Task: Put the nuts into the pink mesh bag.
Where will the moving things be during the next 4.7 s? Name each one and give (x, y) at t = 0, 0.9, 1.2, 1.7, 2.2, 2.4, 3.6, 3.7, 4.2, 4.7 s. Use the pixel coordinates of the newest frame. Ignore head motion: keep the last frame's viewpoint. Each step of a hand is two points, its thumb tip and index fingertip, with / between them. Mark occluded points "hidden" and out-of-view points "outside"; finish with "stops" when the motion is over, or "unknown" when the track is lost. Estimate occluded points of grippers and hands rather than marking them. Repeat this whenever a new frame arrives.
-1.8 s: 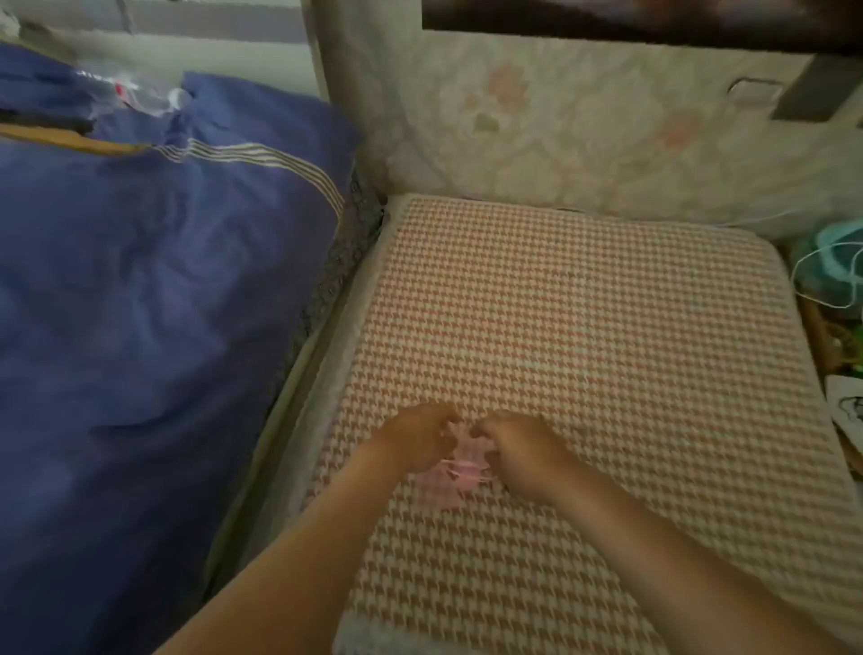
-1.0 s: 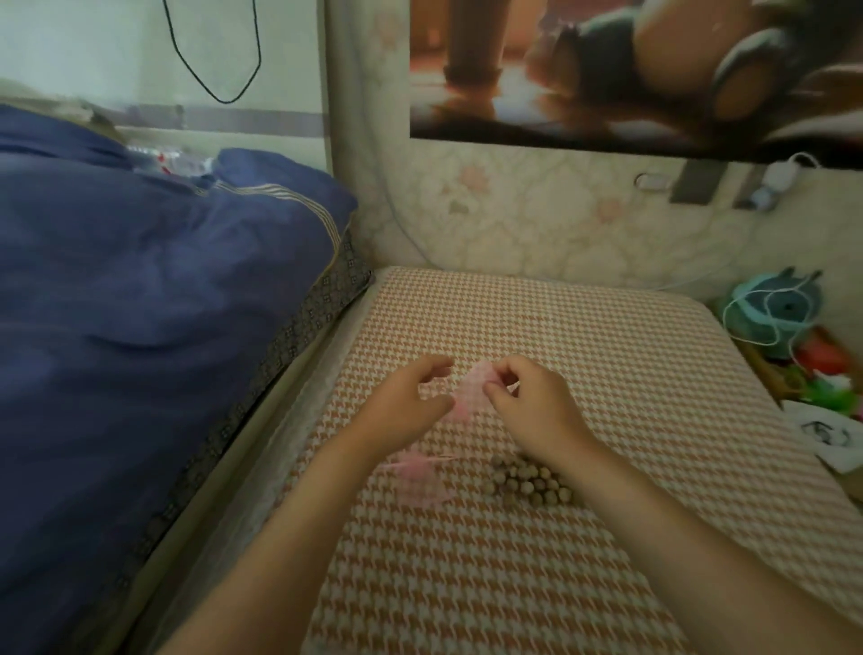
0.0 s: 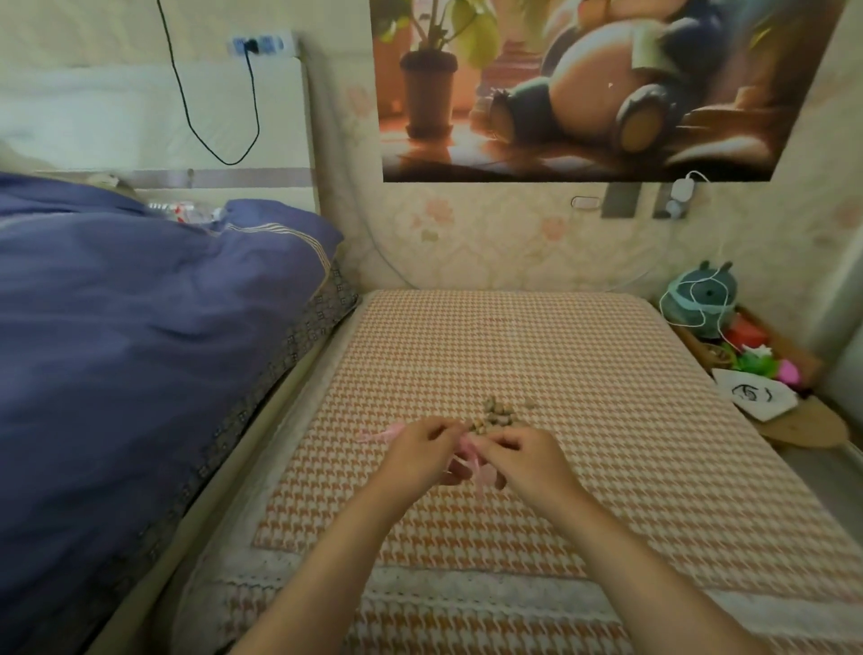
pink mesh drawstring bag: (476, 462) (483, 442) (477, 448) (463, 456) (470, 461) (473, 465) (465, 481) (465, 477) (440, 454) (430, 452)
left hand: (456, 424)/(470, 437) (475, 419)/(470, 428) (464, 423)/(465, 432) (462, 434)/(463, 441) (459, 436)/(464, 450) (469, 436)/(472, 432) (478, 455)/(452, 466) (469, 434)/(443, 462) (433, 434)/(433, 443) (425, 434)/(429, 435)
right hand: (471, 433)/(468, 459) (476, 415)/(485, 444) (475, 428)/(475, 420) (467, 449)/(469, 446) (466, 460)/(473, 452) (469, 454)/(477, 454) (469, 473)/(475, 466) (471, 465)/(471, 460) (461, 438)/(443, 436) (457, 441)/(446, 441)

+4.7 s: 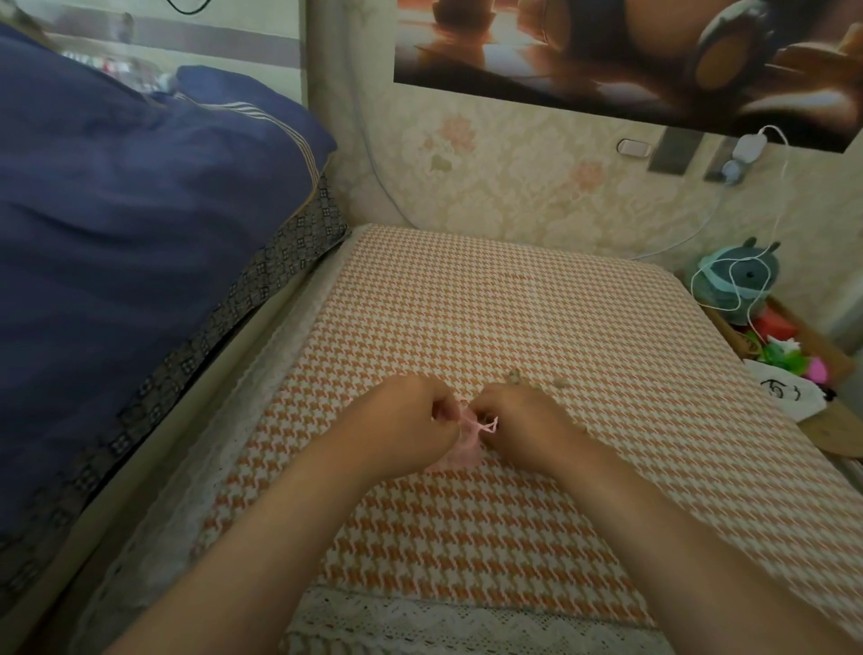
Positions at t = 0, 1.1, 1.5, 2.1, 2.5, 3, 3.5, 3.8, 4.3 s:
pink mesh drawstring bag: (458, 444) (481, 450) (468, 437) (471, 442) (478, 439) (553, 449) stops
left hand: (452, 419)/(456, 420) (486, 418)/(492, 406) (467, 412)/(473, 391) (469, 414)/(485, 405) (473, 415)/(488, 403) (483, 387)/(500, 382) (489, 402)/(492, 398) (572, 373)/(571, 371) (562, 419)/(555, 409)
right hand: (479, 425)/(464, 422) (497, 413)/(484, 419) (506, 439)/(497, 433) (467, 408)/(464, 399) (479, 403)/(471, 412) (570, 409)/(569, 432) (561, 406)/(544, 417) (564, 405)/(550, 419) (571, 408)/(550, 409)

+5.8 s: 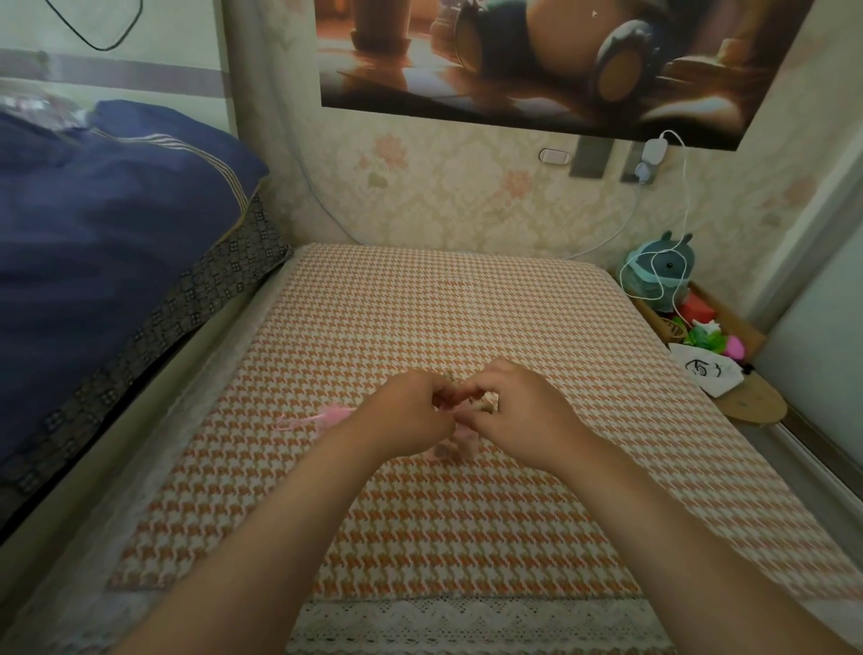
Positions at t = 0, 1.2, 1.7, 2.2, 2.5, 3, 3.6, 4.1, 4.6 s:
pink mesh drawstring bag: (456, 440) (463, 424) (471, 429) (462, 423) (457, 434) (452, 439) (455, 423) stops
left hand: (458, 415)/(466, 405) (457, 370)/(455, 366) (483, 403)/(479, 396) (451, 389)/(462, 389) (460, 405)/(462, 403) (453, 404)/(460, 398) (413, 368)/(429, 369) (422, 408)/(436, 404) (476, 382)/(475, 378)
right hand: (449, 405)/(449, 401) (478, 395)/(459, 402) (489, 400)/(470, 408) (504, 417)/(492, 411) (490, 425)/(485, 421) (453, 400)/(450, 396) (469, 392)/(458, 409) (473, 393)/(456, 405) (480, 394)/(464, 411)

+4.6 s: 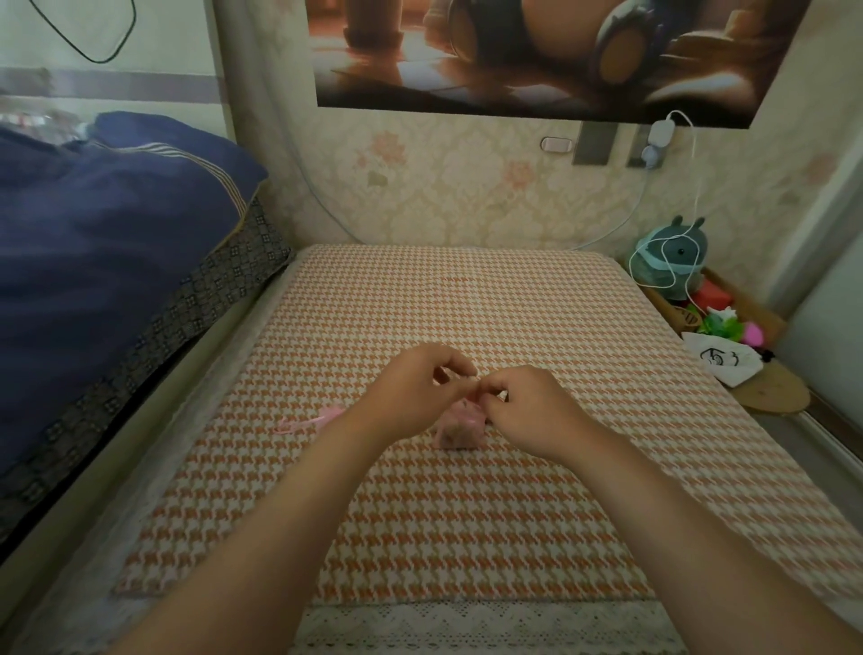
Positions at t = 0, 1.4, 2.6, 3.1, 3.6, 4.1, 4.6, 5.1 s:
pink mesh drawstring bag: (460, 425) (453, 431) (468, 422) (470, 422) (474, 425) (469, 426) (406, 427) (397, 431)
left hand: (474, 380)/(473, 375) (458, 405)/(462, 395) (419, 398)/(443, 393) (432, 421)/(437, 419) (493, 383)/(489, 382) (476, 383)/(465, 403) (393, 395)/(405, 395) (391, 401)/(406, 396)
right hand: (479, 392)/(463, 410) (498, 411)/(494, 406) (485, 395)/(474, 411) (481, 393)/(466, 404) (497, 391)/(485, 412) (485, 387)/(466, 392) (443, 417)/(427, 404) (434, 388)/(425, 378)

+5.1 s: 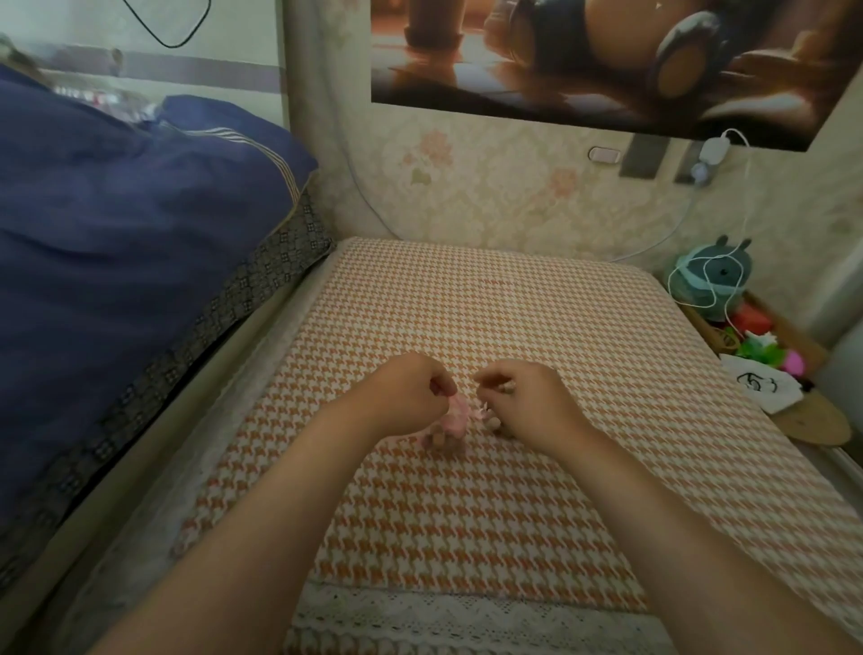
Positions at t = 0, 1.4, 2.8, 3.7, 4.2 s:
pink mesh drawstring bag: (445, 425) (525, 435) (529, 435) (478, 421) (476, 424)
left hand: (441, 396)/(455, 392) (498, 416)/(509, 417) (531, 397)/(519, 415) (473, 404)/(481, 393) (473, 399)/(480, 398)
right hand: (481, 387)/(473, 377) (541, 403)/(527, 419) (542, 406)/(520, 403) (497, 410)/(490, 410) (473, 388)/(470, 384)

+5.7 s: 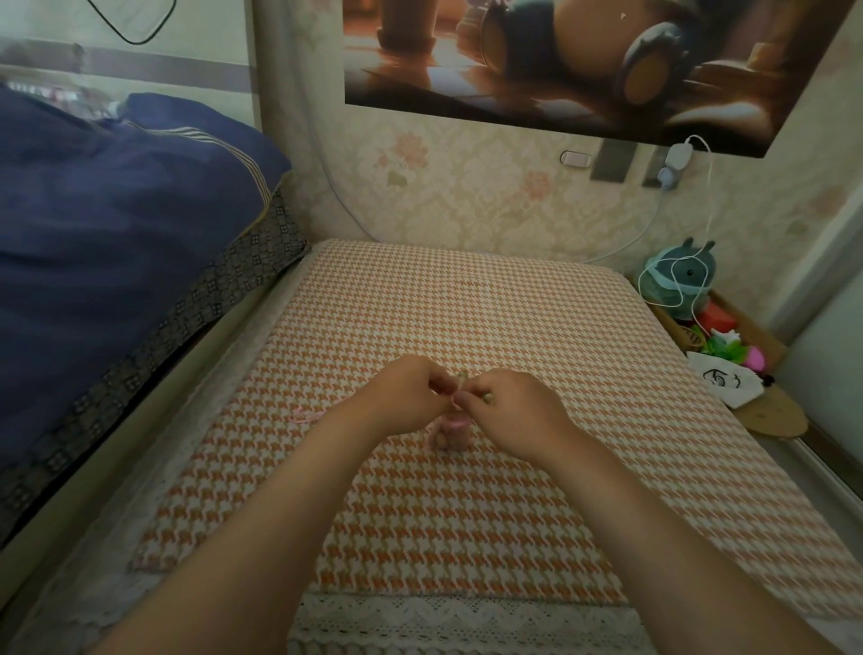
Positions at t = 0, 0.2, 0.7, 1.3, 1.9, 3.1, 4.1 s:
pink mesh drawstring bag: (450, 431) (468, 420) (497, 423) (496, 427) (499, 416) (476, 430) (478, 433)
left hand: (459, 399)/(465, 393) (444, 377)/(456, 374) (458, 408)/(473, 407) (523, 381)/(523, 384) (517, 446)/(505, 366) (490, 439)/(494, 391) (468, 402)/(484, 401)
right hand: (456, 390)/(458, 411) (480, 384)/(503, 422) (504, 392)/(522, 432) (518, 396)/(513, 421) (523, 409)/(491, 409) (486, 427)/(471, 432) (497, 420)/(495, 418)

